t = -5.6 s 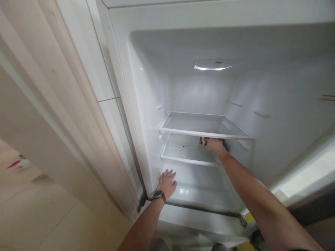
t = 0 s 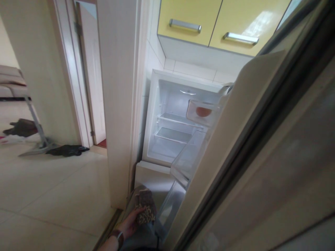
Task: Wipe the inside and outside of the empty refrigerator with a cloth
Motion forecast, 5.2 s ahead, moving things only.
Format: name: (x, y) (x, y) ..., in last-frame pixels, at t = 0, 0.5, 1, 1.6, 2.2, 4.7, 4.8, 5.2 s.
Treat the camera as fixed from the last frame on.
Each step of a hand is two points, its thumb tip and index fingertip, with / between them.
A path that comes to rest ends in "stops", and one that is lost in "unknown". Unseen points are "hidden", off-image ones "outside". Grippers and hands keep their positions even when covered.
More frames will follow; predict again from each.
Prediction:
brown patterned cloth: (143, 205) hidden hidden (142, 204) hidden (181, 169) (184, 166) (246, 122)
white upper refrigerator door: hidden (202, 120) (175, 116) (181, 121) stops

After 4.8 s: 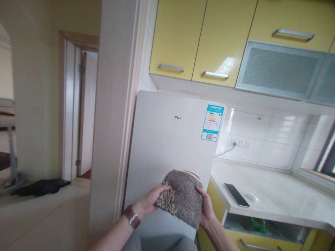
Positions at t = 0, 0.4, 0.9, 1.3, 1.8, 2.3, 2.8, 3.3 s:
brown patterned cloth: (181, 197) (234, 142) (211, 124) (212, 108) (207, 132) (211, 101) (212, 107) (212, 113)
right hand: (194, 187)/(186, 189) (234, 139)/(234, 134) (200, 137)/(202, 124) (198, 119)/(202, 106) (197, 144)/(197, 132) (198, 106)/(203, 98) (197, 114)/(204, 102) (197, 123)/(204, 111)

